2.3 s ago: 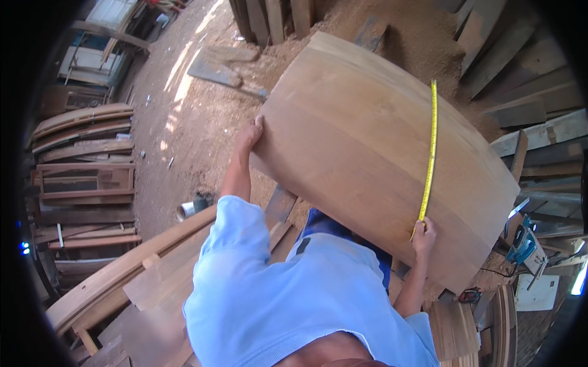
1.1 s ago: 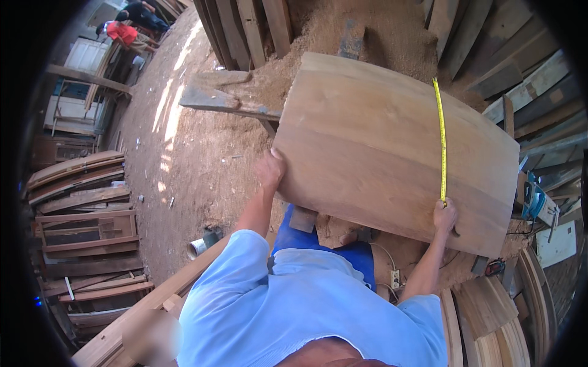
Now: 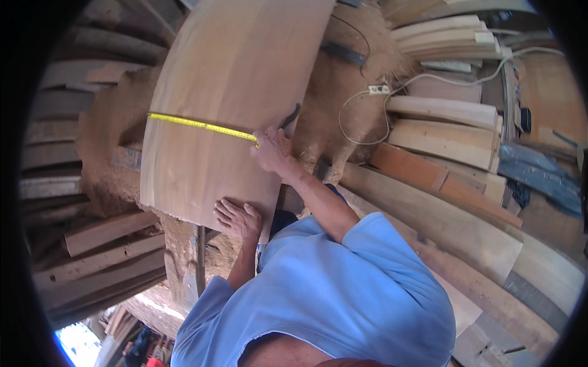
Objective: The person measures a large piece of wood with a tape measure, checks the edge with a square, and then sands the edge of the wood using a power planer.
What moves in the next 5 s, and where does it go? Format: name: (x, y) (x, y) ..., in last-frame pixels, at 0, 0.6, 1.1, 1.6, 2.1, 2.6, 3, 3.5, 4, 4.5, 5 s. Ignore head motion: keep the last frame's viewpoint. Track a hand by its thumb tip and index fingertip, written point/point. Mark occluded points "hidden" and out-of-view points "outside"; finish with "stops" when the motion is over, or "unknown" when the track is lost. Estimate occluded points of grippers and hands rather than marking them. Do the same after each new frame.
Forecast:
yellow tape measure: (261, 140) (312, 157) (318, 164) (318, 166) (302, 198) (297, 221) (300, 225) (299, 224) (298, 214) (335, 135) (366, 109)
left hand: (248, 202)/(222, 198) (173, 136)/(158, 132) (156, 119)/(157, 118) (156, 118)/(157, 119) (145, 155)/(147, 153) (148, 178)/(149, 176) (148, 172)/(149, 173) (147, 172)/(147, 174) (154, 168)/(146, 171) (235, 144)/(212, 138) (228, 151)/(208, 144)
right hand: (255, 149)/(259, 136) (308, 160)/(310, 147) (316, 170)/(316, 155) (314, 172)/(316, 157) (302, 201)/(301, 192) (293, 227)/(295, 214) (297, 231)/(298, 218) (297, 230)/(297, 217) (296, 220)/(296, 209) (330, 137)/(332, 128) (361, 111)/(363, 104)

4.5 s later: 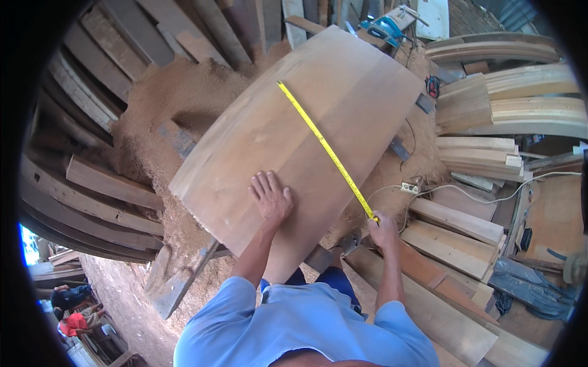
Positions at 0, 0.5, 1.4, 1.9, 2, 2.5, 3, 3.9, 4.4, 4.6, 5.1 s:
yellow tape measure: (375, 219) (407, 205) (414, 146) (419, 137) (419, 137) (419, 142) (419, 142) (436, 110) (435, 108) (435, 109) (426, 87)
left hand: (287, 189)/(268, 172) (276, 191)/(261, 175) (288, 152)/(265, 147) (292, 70)/(279, 62) (288, 64)/(280, 63) (284, 60)/(279, 59) (283, 63)/(277, 61) (304, 79)/(292, 68) stops
right hand: (372, 219)/(374, 213) (402, 207)/(404, 201) (411, 148)/(411, 144) (416, 145)/(414, 139) (417, 146)/(416, 139) (418, 150)/(416, 145) (418, 151)/(416, 146) (435, 116)/(433, 112) (433, 114)/(431, 111) (434, 115)/(431, 112) (424, 91)/(422, 88)

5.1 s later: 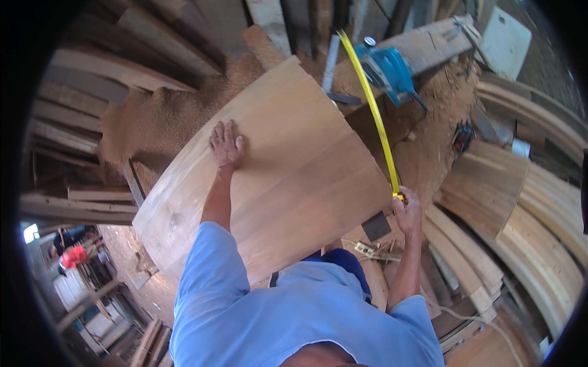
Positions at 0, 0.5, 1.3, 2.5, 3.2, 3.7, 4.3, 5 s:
large wooden panel: (266, 174) (266, 174) (253, 194) (246, 183) (245, 172) (250, 175) (244, 184) (244, 184)
yellow tape measure: (400, 196) (388, 89) (351, 60) stops
teal power planer: (386, 73) (386, 73) (386, 73) (386, 73) (386, 73) (386, 73) (379, 73) (418, 48)
left hand: (239, 138)/(228, 121) (251, 138)/(239, 122) (244, 275)/(239, 289) (251, 268)/(243, 267) (238, 245)/(242, 247) (240, 248)/(252, 246) (323, 158)/(288, 165) (345, 151)/(304, 156)
right hand: (396, 198)/(401, 188) (363, 87)/(371, 78) (344, 96)/(349, 101) (340, 124)/(348, 109) (464, 249)/(461, 228) outside (377, 76)/(386, 62) (422, 49)/(422, 50)

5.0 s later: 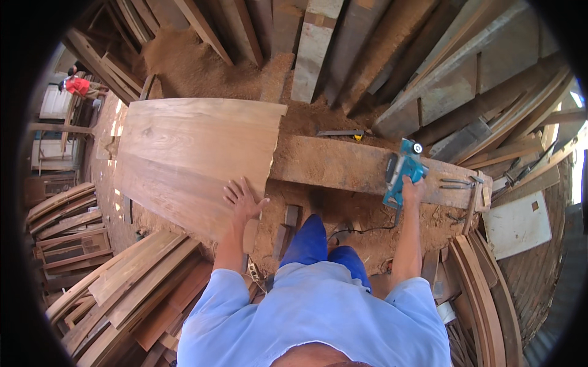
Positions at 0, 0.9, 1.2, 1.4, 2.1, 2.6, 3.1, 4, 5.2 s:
large wooden panel: (193, 161) (193, 161) (193, 161) (193, 161) (193, 161) (193, 161) (193, 161) (189, 164) (200, 128)
yellow tape measure: (357, 137) (357, 137) (357, 137) (357, 137) (353, 153) (341, 125) (341, 166) stops
metal try square: (336, 133) (336, 133) (328, 134) (330, 139) (335, 146) (318, 98) (315, 139) (284, 166) (284, 166)
teal power planer: (404, 172) (419, 157) stops
left hand: (268, 200)/(240, 179) (268, 138)/(251, 124) (268, 134)/(251, 122) (269, 133)/(253, 119) (270, 135)/(251, 121) (270, 133)/(258, 120) (272, 129)/(260, 116) (239, 239)/(236, 254) (216, 215)/(223, 220)
right hand: (405, 176)/(406, 177) (346, 140)/(348, 134) (343, 139)/(343, 134) (350, 150)/(352, 146) (353, 159)/(360, 156) (343, 128)/(355, 127) (348, 170)/(359, 164) (285, 108)/(295, 96) (322, 77)/(332, 86)

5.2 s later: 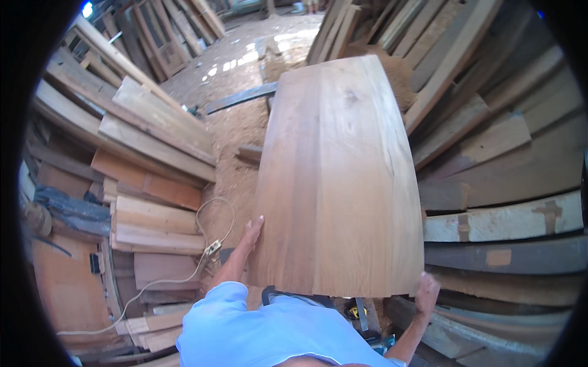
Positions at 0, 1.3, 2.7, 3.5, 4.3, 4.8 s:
large wooden panel: (338, 174) (329, 125) (280, 196) (244, 179) (271, 144) (286, 142)
metal try square: (361, 313) (361, 313) (361, 313) (354, 289) (139, 333) (167, 325)
left hand: (261, 216)/(257, 220) (293, 200)/(317, 202) (236, 321)/(265, 266) (258, 291)/(205, 256) (295, 281)/(254, 264) (312, 277)/(277, 257)
right hand: (422, 274)/(417, 281) (293, 212)/(301, 140) (377, 260)/(381, 262) (338, 265)/(338, 269) (324, 231)/(323, 223) (302, 222)/(296, 217)

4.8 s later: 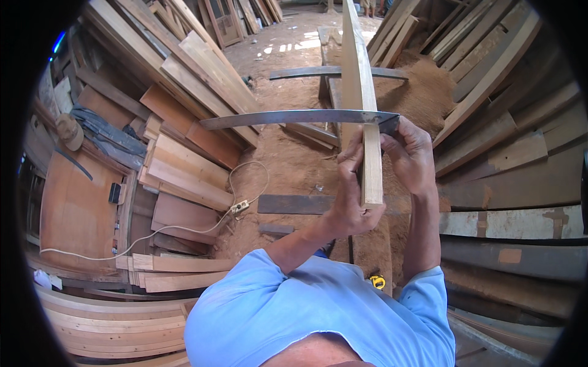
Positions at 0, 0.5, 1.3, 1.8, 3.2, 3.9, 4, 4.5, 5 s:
large wooden panel: (360, 96) (368, 100) (365, 94) (358, 99) (351, 116) (281, 131) (282, 136) (307, 151) (307, 151)
yellow tape measure: (377, 282) (377, 282) (377, 282) (377, 282) (377, 282) (344, 235) (351, 230) (391, 235) (343, 214)
metal try square: (312, 117) (328, 77) (324, 48) (427, 169) (381, 242) stops
left hand: (375, 189)/(364, 148) (382, 192)/(371, 152) (385, 197)/(385, 167) (365, 189)/(362, 162) (347, 190)/(327, 142) (209, 182)/(208, 164) (211, 195)/(208, 180) (259, 231)/(254, 224) (270, 238)/(263, 228)
right hand: (378, 137)/(376, 130) (381, 98)/(379, 94) (374, 69)/(373, 63) (410, 181)/(414, 179) (370, 277)/(380, 266) (340, 225)/(346, 221) (347, 227)/(356, 221) (387, 226)/(395, 219) (363, 213)/(356, 214)

